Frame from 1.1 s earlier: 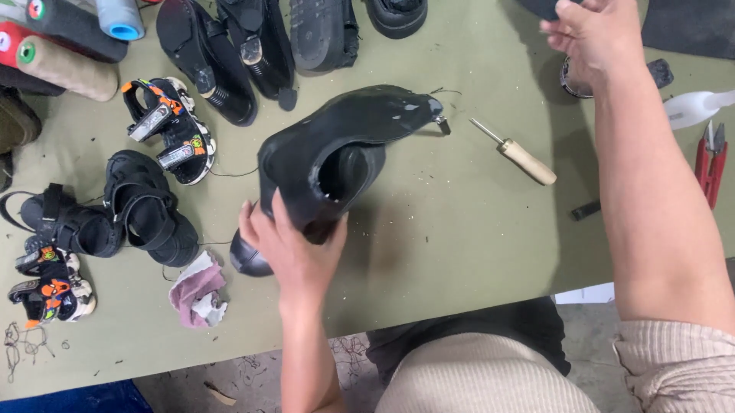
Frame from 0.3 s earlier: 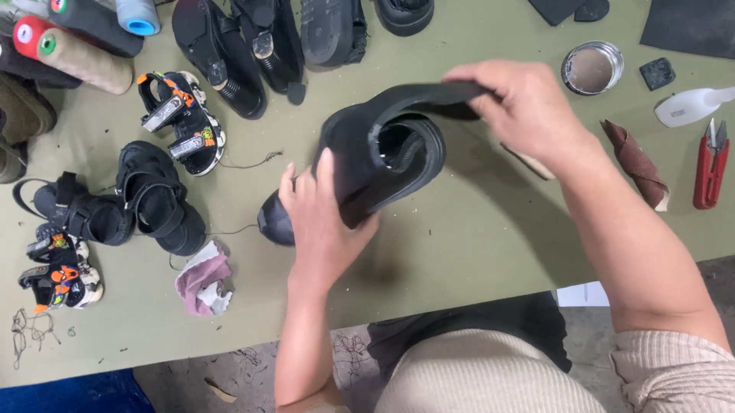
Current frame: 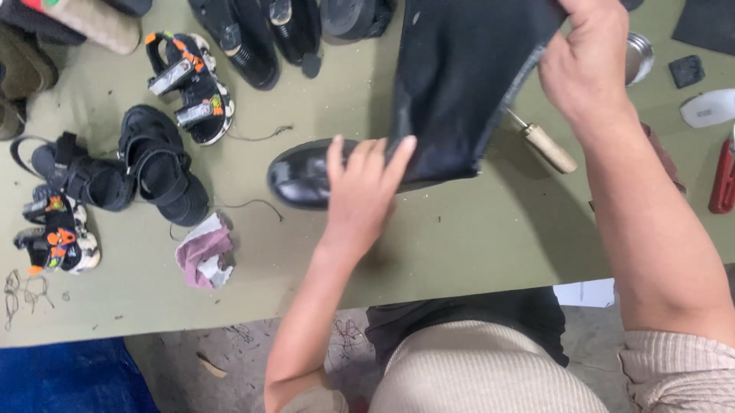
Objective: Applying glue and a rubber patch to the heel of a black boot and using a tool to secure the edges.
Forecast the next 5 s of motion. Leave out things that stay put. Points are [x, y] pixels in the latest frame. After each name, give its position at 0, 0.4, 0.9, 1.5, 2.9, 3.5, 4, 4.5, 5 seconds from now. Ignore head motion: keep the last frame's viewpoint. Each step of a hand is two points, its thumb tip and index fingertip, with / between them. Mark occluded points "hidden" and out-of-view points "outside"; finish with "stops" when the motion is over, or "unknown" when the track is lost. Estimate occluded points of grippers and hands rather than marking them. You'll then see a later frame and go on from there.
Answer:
tall black leather boot: [425, 120] [442, 139] [438, 170] [432, 204] [416, 193] [424, 175] [405, 149] [401, 124] [385, 122]
left hand: [372, 184]/[406, 142] [424, 169]/[443, 162] [427, 200]/[426, 199] [416, 213]/[428, 228] [407, 187]/[416, 218] [377, 163]/[400, 168] [448, 245]/[454, 210] [437, 223]/[405, 212] [286, 157]/[291, 130]
right hand: [546, 11]/[527, 19] [520, 49]/[509, 20] [537, 140]/[538, 72] [571, 270]/[535, 191] [447, 222]/[432, 169] [442, 179]/[433, 129] [415, 142]/[449, 83] [426, 131]/[490, 62] [425, 147]/[414, 120]

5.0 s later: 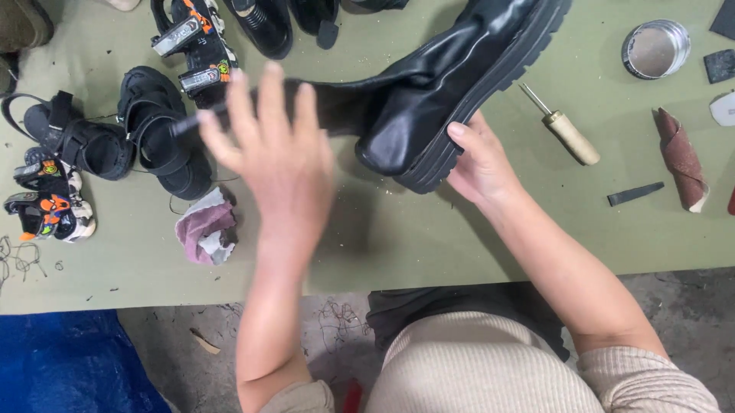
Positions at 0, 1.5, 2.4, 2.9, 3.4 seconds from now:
tall black leather boot: [408, 98] [395, 90] [409, 88] [406, 83] [421, 74]
left hand: [301, 128]/[309, 98] [405, 147]/[409, 140] [396, 144]/[411, 137] [401, 146]/[415, 132] [410, 155]/[425, 125]
right hand: [449, 126]/[437, 97] [479, 167]/[474, 147] outside unknown

